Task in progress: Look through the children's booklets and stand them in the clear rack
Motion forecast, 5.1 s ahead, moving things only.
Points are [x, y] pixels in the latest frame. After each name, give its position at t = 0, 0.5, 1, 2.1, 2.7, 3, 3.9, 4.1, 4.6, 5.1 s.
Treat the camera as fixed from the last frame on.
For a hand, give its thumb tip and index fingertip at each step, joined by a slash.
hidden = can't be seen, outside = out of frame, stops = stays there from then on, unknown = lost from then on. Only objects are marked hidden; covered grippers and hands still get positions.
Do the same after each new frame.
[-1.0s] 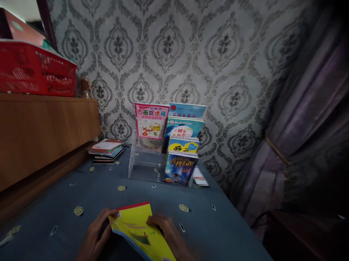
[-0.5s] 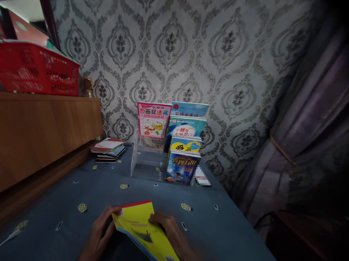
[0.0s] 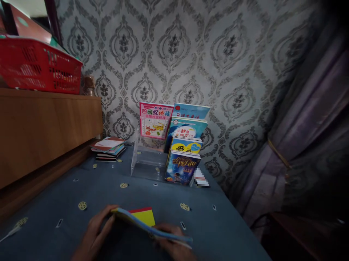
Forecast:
yellow booklet with pink balloon: [145, 222] [147, 135] [154, 108] [153, 112] [154, 112] [154, 112] [154, 117] stops
left hand: [114, 215]/[119, 209] [125, 136]/[128, 138] [136, 114]/[138, 116] [141, 119]/[142, 117] [146, 119]/[145, 117] stops
right hand: [154, 236]/[149, 232] [162, 149]/[158, 147] [163, 119]/[160, 116] [163, 120]/[162, 115] [166, 113]/[167, 112] [170, 110]/[169, 107] [172, 103]/[169, 105] [172, 103]/[169, 106] [172, 105]/[168, 105] [168, 123]/[162, 120]

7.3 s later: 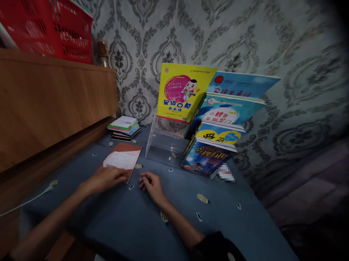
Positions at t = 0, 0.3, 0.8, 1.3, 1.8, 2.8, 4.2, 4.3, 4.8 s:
orange-brown picture puzzle booklet: hidden [120, 162] [121, 169] [126, 179] [161, 203] [173, 209] stops
right hand: [141, 178]/[138, 176] [151, 187]/[146, 185] [166, 193]/[160, 190] [170, 190]/[164, 186] [176, 192]/[169, 184] [181, 196]/[175, 186] [194, 182]/[187, 177] [193, 182]/[187, 177] [192, 185]/[187, 179]

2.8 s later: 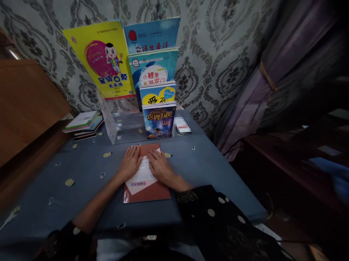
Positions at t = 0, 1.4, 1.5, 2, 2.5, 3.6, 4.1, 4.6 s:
left hand: [141, 157]/[140, 148] [152, 158]/[163, 155] [152, 162]/[164, 159] [156, 188]/[170, 189] [158, 188]/[171, 186] [132, 153]/[138, 144] [132, 152]/[138, 145] [133, 147]/[137, 144]
right hand: [150, 162]/[145, 156] [157, 145]/[153, 144] [157, 146]/[153, 145] [157, 149]/[153, 146] [154, 155]/[150, 149] [132, 171]/[128, 161] [142, 157]/[148, 145] [130, 173]/[128, 160]

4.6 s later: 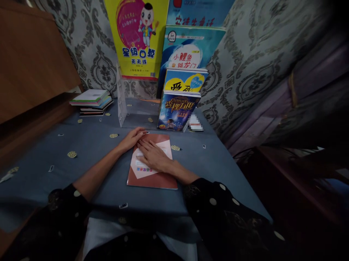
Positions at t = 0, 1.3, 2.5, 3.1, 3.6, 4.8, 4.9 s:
orange-brown picture puzzle booklet: [153, 160] [153, 160] [137, 179] [139, 177] [159, 136] [157, 158] [156, 158]
left hand: [144, 132]/[147, 130] [145, 138]/[149, 134] [149, 141]/[152, 142] [149, 141]/[151, 143] unknown
right hand: [136, 157]/[135, 144] [154, 187]/[151, 163] [162, 214]/[153, 182] [149, 200]/[141, 193] [175, 120]/[170, 125] [165, 138]/[168, 136] [166, 139]/[169, 135]

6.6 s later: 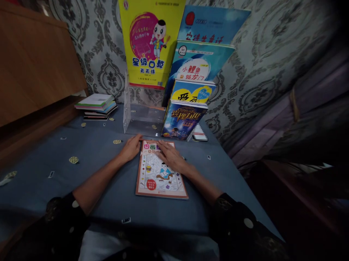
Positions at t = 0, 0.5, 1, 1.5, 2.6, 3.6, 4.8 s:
left hand: [138, 142]/[145, 138] [152, 154]/[151, 143] [161, 162]/[163, 146] [170, 168]/[175, 153] [177, 211]/[190, 202] [147, 137]/[149, 133] [152, 148]/[153, 141]
right hand: [156, 153]/[155, 143] [169, 145]/[164, 141] [176, 139]/[167, 139] [173, 139]/[166, 140] [172, 139]/[165, 141] [148, 156]/[149, 145] [159, 211]/[154, 182]

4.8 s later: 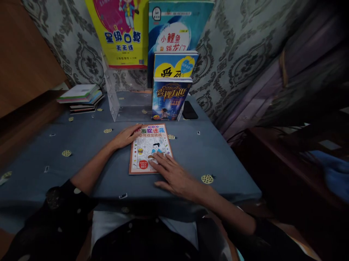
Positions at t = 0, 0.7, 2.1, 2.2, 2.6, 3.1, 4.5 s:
orange-brown picture puzzle booklet: [150, 148] [138, 155] [138, 145] [153, 127] [148, 151] stops
left hand: [142, 131]/[144, 125] [142, 131]/[144, 127] [139, 125]/[145, 131] [137, 124]/[145, 125] [135, 124]/[140, 131] [136, 132]/[139, 132] [131, 129]/[137, 125]
right hand: [154, 185]/[146, 162] [136, 209]/[133, 180] [171, 157]/[156, 149] [182, 116]/[176, 108] [163, 124]/[166, 129] [164, 128]/[163, 132] [134, 143]/[135, 131]

